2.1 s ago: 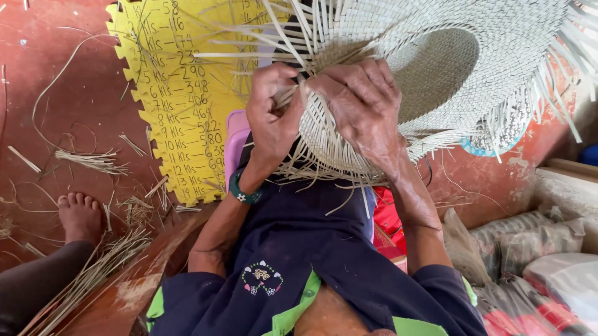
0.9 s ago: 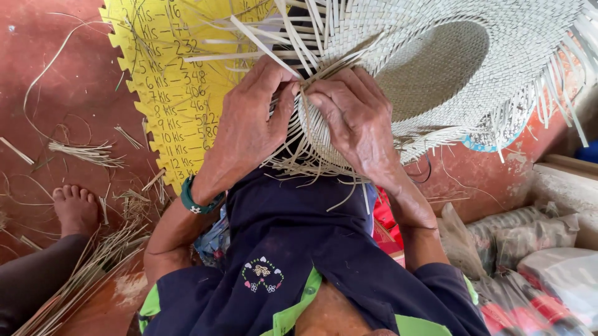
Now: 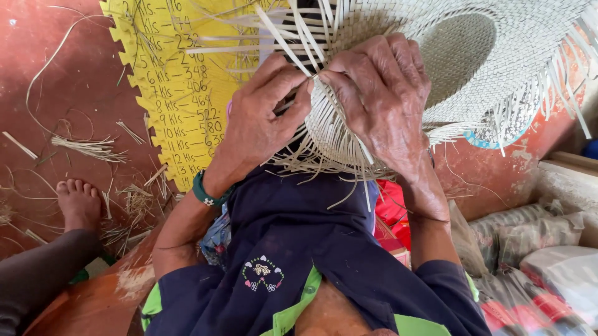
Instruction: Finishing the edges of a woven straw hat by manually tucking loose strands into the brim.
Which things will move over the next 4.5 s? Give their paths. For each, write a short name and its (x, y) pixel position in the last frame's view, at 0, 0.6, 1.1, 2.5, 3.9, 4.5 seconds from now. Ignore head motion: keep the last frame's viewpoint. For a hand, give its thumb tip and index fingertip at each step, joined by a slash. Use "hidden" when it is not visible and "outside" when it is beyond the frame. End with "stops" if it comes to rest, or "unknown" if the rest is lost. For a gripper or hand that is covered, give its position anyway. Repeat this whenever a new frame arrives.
woven straw hat: (444, 62) (445, 67) (446, 64) (450, 65) (428, 78) (413, 35)
left hand: (311, 87)/(308, 89) (306, 83)/(310, 85) (309, 73)/(317, 73) (310, 84)/(307, 92) (311, 96)/(313, 89) (297, 82)/(301, 83)
right hand: (323, 60)/(335, 66) (318, 73)/(312, 55) (322, 81)/(312, 73) (318, 65)/(306, 55) (319, 110)/(312, 107) (312, 101)/(298, 94)

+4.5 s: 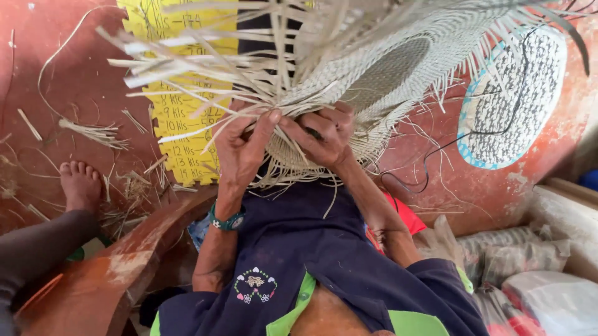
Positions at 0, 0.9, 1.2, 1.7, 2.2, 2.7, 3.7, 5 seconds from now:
woven straw hat: (385, 77) (435, 112) (431, 119) (444, 110) (452, 98) (450, 112) (452, 123) (457, 122)
left hand: (276, 106)/(280, 108) (328, 60)/(336, 54) (330, 57)/(338, 49) (341, 68)/(338, 58) (338, 73)/(337, 65) (348, 68)/(340, 68) (349, 90)/(346, 85) (343, 88)/(343, 88)
right hand: (290, 123)/(276, 117) (343, 95)/(336, 78) (341, 93)/(334, 75) (365, 101)/(359, 88) (356, 59)/(349, 34) (348, 102)/(341, 95) (339, 163)/(340, 150) (349, 98)/(353, 101)

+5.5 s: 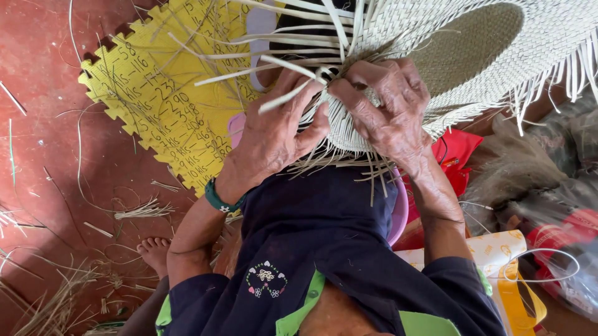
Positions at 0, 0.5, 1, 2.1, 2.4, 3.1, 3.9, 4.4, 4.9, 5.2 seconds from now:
left hand: (322, 101)/(322, 81) (317, 86)/(317, 84) (317, 77)/(313, 84) (317, 80)/(319, 79) (316, 72)/(322, 63) (311, 75)/(316, 67) (322, 74)/(324, 60) (322, 67)/(315, 81) (322, 74)/(316, 61) (323, 78)/(316, 63)
right hand: (357, 85)/(334, 81) (331, 71)/(339, 63) (412, 31)/(435, 23) (327, 70)/(322, 69) (331, 77)/(318, 71) (321, 64)/(327, 64) (314, 55)/(314, 25) (344, 87)/(376, 77) (330, 77)/(321, 57) (326, 75)/(329, 54)

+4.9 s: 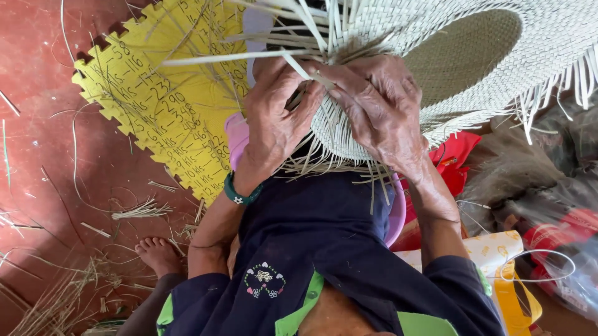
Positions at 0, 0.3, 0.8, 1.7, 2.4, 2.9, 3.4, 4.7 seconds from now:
woven straw hat: (456, 60) (452, 60) (453, 60) (446, 61) (443, 64) (438, 63) (444, 67) (449, 64)
left hand: (319, 79)/(313, 65) (320, 83)/(313, 67) (317, 88)/(311, 79) (301, 82)/(298, 83) (296, 86)/(300, 87) (301, 88)/(298, 99) (312, 84)/(297, 96) (308, 87)/(308, 83)
right hand: (327, 84)/(317, 64) (323, 82)/(326, 61) (325, 84)/(321, 67) (320, 100)/(322, 88) (321, 79)/(321, 80) (368, 43)/(382, 52) (314, 89)/(303, 78) (312, 77)/(316, 69)

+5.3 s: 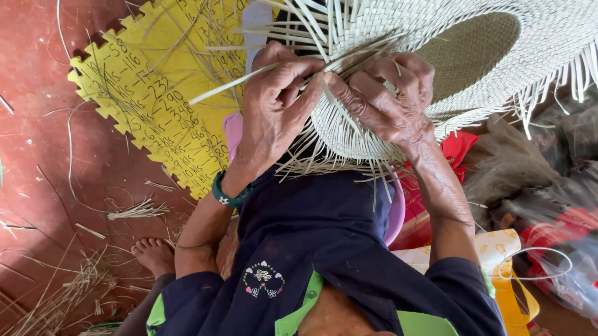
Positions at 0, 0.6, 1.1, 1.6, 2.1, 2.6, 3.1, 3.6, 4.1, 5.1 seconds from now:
woven straw hat: (456, 60) (458, 65) (462, 65) (457, 65) (463, 67) (467, 65) (470, 65) (462, 64) (460, 68) (453, 71)
left hand: (325, 76)/(318, 78) (328, 86)/(326, 87) (331, 91)/(329, 72) (332, 85)/(324, 80) (335, 90)/(331, 81) (332, 85)/(333, 72) (336, 76)/(302, 104) (305, 97)/(302, 91) (300, 91)/(304, 81) (240, 72)/(238, 76)
right hand: (347, 78)/(328, 70) (314, 61)/(328, 54) (328, 73)/(337, 53) (346, 95)/(361, 100) (352, 100)/(352, 85) (349, 88)/(336, 76) (352, 95)/(362, 78) (344, 104)/(341, 97) (314, 132)/(343, 110) (323, 103)/(332, 116)

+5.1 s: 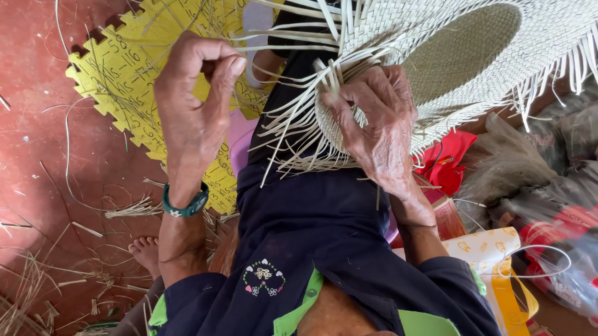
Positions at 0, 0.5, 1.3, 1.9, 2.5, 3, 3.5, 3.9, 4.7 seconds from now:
woven straw hat: (456, 56) (455, 57) (450, 63) (448, 65) (449, 63) (450, 65) (447, 66) (449, 67) (453, 65)
left hand: (241, 59)/(239, 64) (311, 90)/(301, 83) (318, 99)/(318, 102) (304, 92)/(298, 105) (179, 95)/(182, 97) (329, 79)/(305, 72) (309, 74)/(308, 83) (312, 77)/(308, 84) (323, 82)/(322, 79)
right hand: (325, 91)/(334, 105) (324, 92)/(337, 104) (298, 131)/(300, 117) (305, 121)/(306, 125) (308, 119)/(310, 124) (305, 120)/(304, 120) (321, 100)/(329, 89) (325, 85)/(333, 91) (336, 65)/(342, 62)

